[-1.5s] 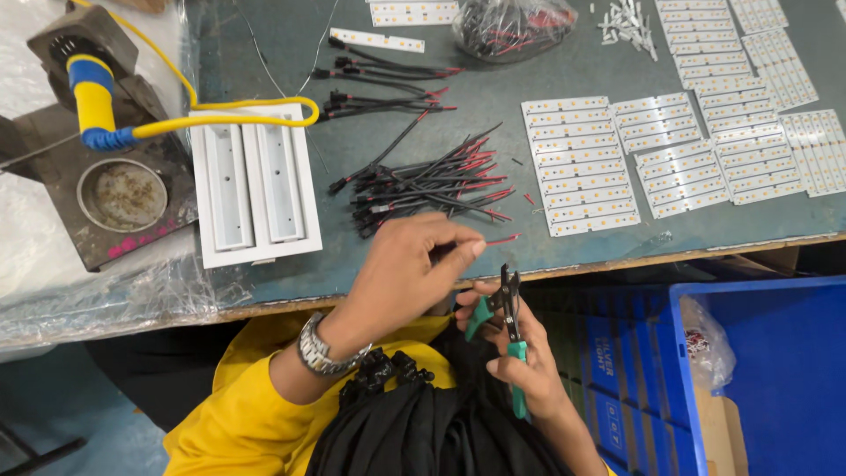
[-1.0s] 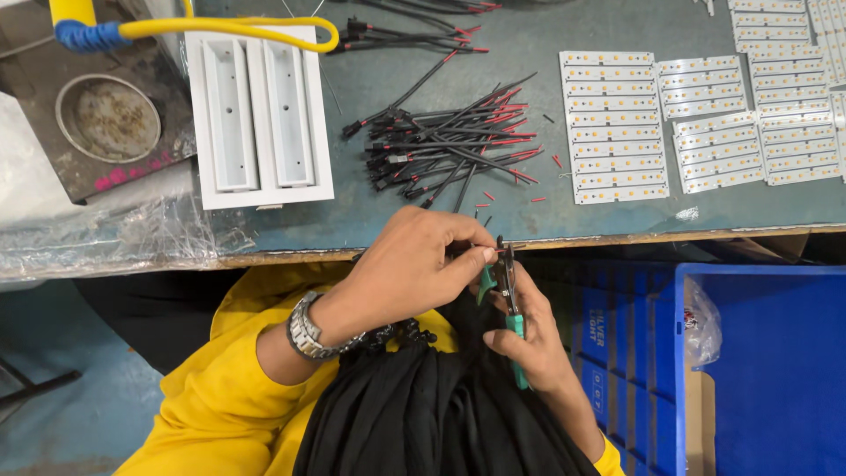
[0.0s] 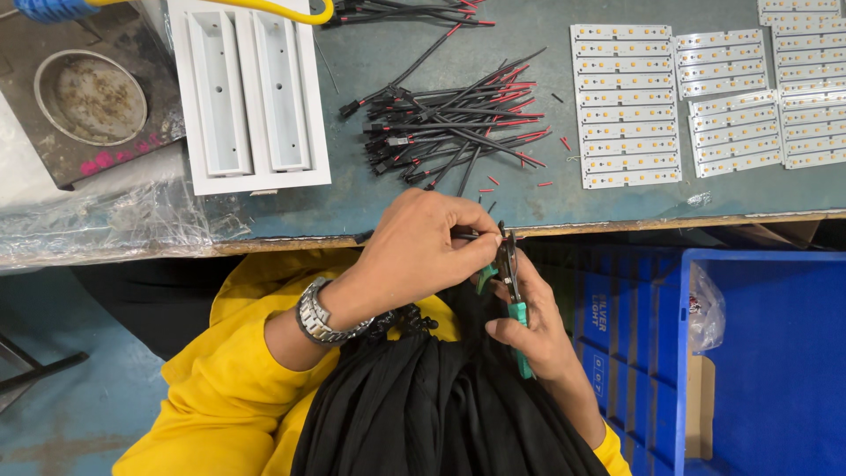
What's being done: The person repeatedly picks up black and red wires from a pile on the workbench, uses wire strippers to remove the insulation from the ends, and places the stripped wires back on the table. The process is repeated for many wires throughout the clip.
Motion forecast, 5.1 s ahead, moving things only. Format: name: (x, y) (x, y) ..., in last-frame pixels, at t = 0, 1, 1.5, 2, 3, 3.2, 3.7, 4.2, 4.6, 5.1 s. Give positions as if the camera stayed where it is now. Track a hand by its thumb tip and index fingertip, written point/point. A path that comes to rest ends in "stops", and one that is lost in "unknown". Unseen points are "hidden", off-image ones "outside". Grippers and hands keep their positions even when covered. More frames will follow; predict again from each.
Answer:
black and red connector wire: (443, 234) (446, 229) (446, 226) (448, 220) (478, 82) (454, 60) (387, 0) stops
black and red connector wire: (467, 177) (467, 177) (467, 177) (467, 177) (467, 177) (467, 177) (430, 175) (411, 186) (395, 195) (438, 237)
left hand: (488, 242)/(490, 235) (485, 240)/(487, 244) (479, 237)/(477, 244) (483, 233)/(482, 239) (532, 68)/(509, 77) (505, 73)/(490, 55) (453, 163)/(436, 163) (427, 182)/(431, 176) (426, 195)/(426, 185) (473, 240)/(478, 237)
right hand: (496, 331)/(490, 238) (486, 331)/(475, 260) (482, 326)/(470, 259) (484, 320)/(472, 264) (501, 315)/(490, 230) (500, 315)/(492, 242) (496, 306)/(479, 234) (498, 306)/(482, 232) (494, 313)/(474, 236) (483, 318)/(476, 239)

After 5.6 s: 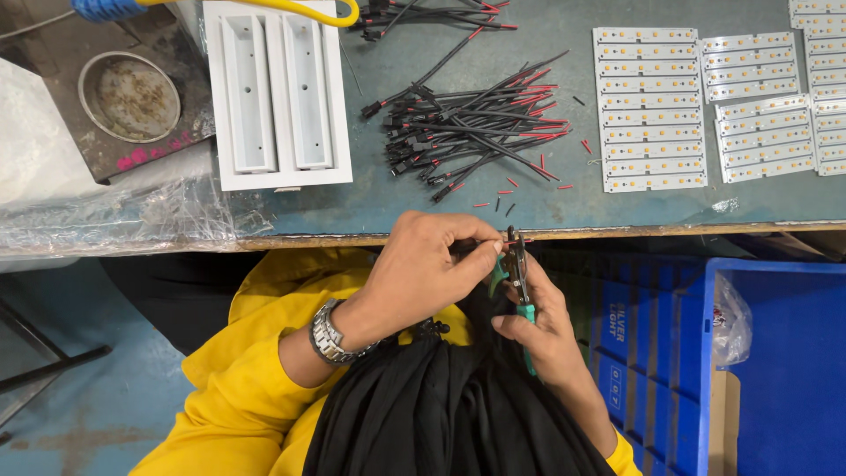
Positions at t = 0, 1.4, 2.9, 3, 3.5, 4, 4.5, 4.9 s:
black and red connector wire: (459, 246) (461, 248) (462, 243) (461, 243) (458, 239) (464, 210) (431, 14) hidden
black and red connector wire: hidden hidden hidden hidden hidden hidden (477, 126) (476, 58)
black and red connector wire: hidden hidden hidden hidden hidden hidden (477, 131) (476, 63)
left hand: (495, 245)/(497, 242) (495, 251)/(495, 247) (493, 250)/(500, 254) (491, 250)/(498, 255) (488, 248)/(491, 257) (513, 207)/(509, 211) (503, 169)/(521, 158) (525, 55)/(522, 45)
right hand: (502, 326)/(498, 246) (499, 332)/(496, 249) (501, 334)/(486, 262) (499, 332)/(485, 260) (500, 333)/(482, 259) (518, 333)/(507, 237) (520, 332)/(512, 241) (520, 326)/(511, 235)

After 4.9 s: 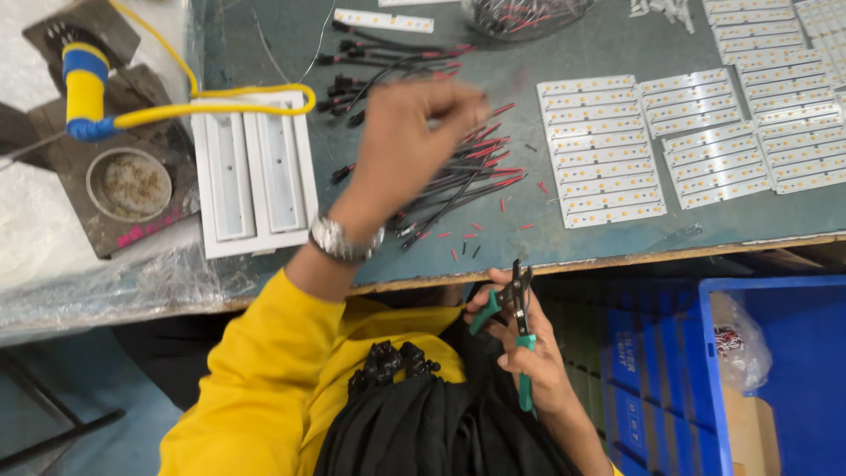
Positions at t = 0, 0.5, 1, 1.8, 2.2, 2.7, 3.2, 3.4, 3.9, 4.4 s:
green-handled wire stripper: (516, 317) (516, 315) (554, 359) (516, 369) (507, 365) (517, 355) (528, 351) (523, 359) (522, 348) (517, 349)
black and red connector wire: (436, 119) (434, 88) (440, 308) (426, 365) (419, 373) (434, 356) (444, 335) stops
black and red connector wire: (436, 123) (432, 93) (443, 312) (429, 368) (422, 376) (436, 358) (446, 337) stops
left hand: (478, 114)/(476, 104) (453, 4)/(464, 15) (474, 310)/(478, 307) (449, 358)/(458, 348) (433, 358)/(442, 366) (446, 334)/(458, 334) (452, 319)/(464, 317) (452, 317)/(464, 311) (455, 322)/(466, 316) (453, 320)/(465, 322)
right hand: (507, 364)/(493, 273) (509, 366)/(493, 269) (524, 406)/(525, 323) (505, 414)/(485, 341) (497, 408)/(475, 335) (503, 397)/(491, 320) (509, 393)/(504, 315) (514, 408)/(492, 312) (518, 399)/(479, 305) (516, 402)/(474, 307)

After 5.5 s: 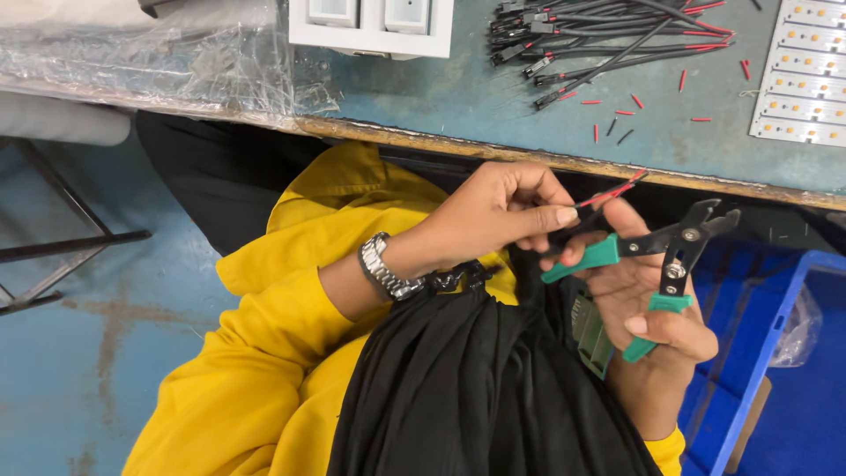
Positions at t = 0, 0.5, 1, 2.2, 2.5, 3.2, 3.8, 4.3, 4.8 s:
green-handled wire stripper: (657, 264) (750, 272) (727, 263) (712, 280) (643, 278) (617, 274) (595, 271) (569, 273) (568, 269)
black and red connector wire: (535, 227) (484, 167) (480, 167) (550, 204) (520, 224) (533, 162) (529, 195) (514, 210) (508, 211)
black and red connector wire: (549, 238) (632, 212) (623, 210) (611, 249) (558, 239) (546, 172) (538, 200) (525, 212) (517, 210)
left hand: (567, 213)/(568, 217) (475, 89)/(492, 101) (466, 93)/(483, 106) (586, 247)/(590, 231) (566, 244)/(574, 237) (567, 97)/(582, 112) (594, 202)/(583, 215) (552, 210)/(572, 212) (561, 218)/(566, 209)
right hand: (651, 338)/(609, 213) (735, 338)/(720, 219) (717, 326)/(710, 211) (683, 341)/(682, 228) (611, 336)/(602, 217) (600, 292)/(609, 220) (571, 304)/(572, 234) (538, 302)/(550, 230) (539, 299)/(551, 225)

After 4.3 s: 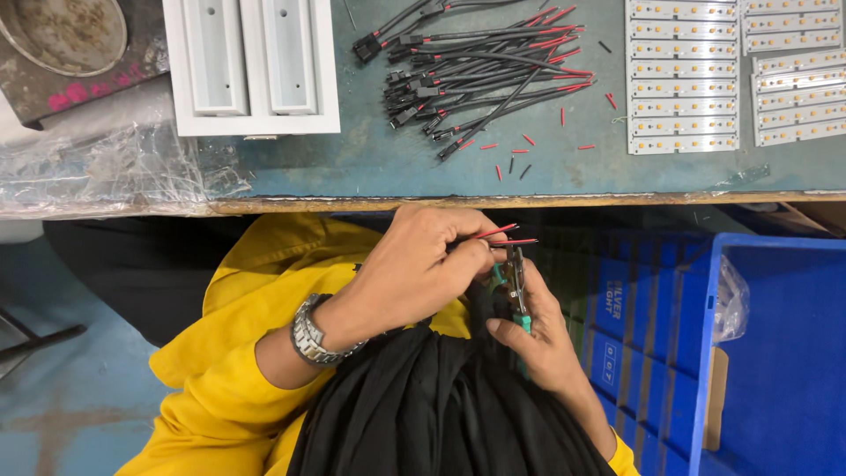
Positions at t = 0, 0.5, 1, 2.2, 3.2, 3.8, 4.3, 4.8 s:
green-handled wire stripper: (516, 295) (514, 291) (510, 288) (500, 284) (498, 290) (526, 257) (519, 252) (519, 256)
black and red connector wire: (447, 249) (443, 250) (433, 259) (424, 249) (424, 246) (460, 196) (453, 187) (458, 190)
black and red connector wire: (457, 249) (450, 247) (441, 251) (435, 245) (435, 247) (475, 198) (474, 189) (477, 189)
left hand: (480, 244)/(500, 242) (491, 249)/(495, 239) (487, 256)/(489, 247) (470, 260)/(480, 244) (474, 256)/(477, 244) (515, 212)/(512, 220) (514, 200)/(516, 215) (522, 203)/(518, 216)
right hand: (493, 328)/(492, 256) (493, 325)/(491, 252) (487, 326)/(489, 250) (486, 326)/(470, 257) (483, 334)/(473, 248) (506, 296)/(506, 208) (499, 291)/(493, 206) (502, 292)/(491, 218)

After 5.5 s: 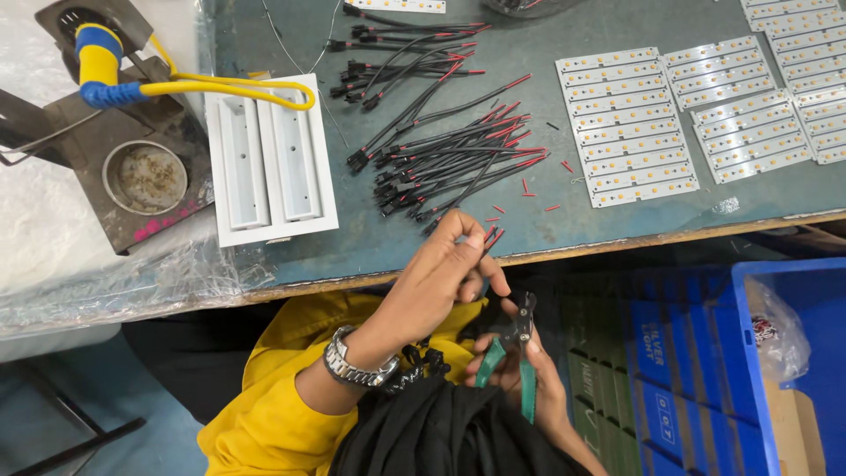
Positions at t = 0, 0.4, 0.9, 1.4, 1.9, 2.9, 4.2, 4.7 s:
black and red connector wire: (452, 271) (450, 285) (452, 297) (456, 312) (459, 314) (460, 308) stops
black and red connector wire: (456, 275) (452, 288) (455, 299) (459, 314) (461, 316) (463, 310) stops
left hand: (476, 236)/(480, 251) (485, 266)/(499, 279) (475, 283)/(490, 277) (485, 307)/(485, 307) (487, 311)/(486, 309) (490, 303)/(486, 307) (487, 309)/(484, 320) (488, 312)/(484, 325)
right hand: (534, 344)/(507, 302) (539, 362)/(506, 312) (517, 376)/(504, 312) (513, 383)/(502, 309) (510, 383)/(502, 308) (524, 384)/(500, 303) stops

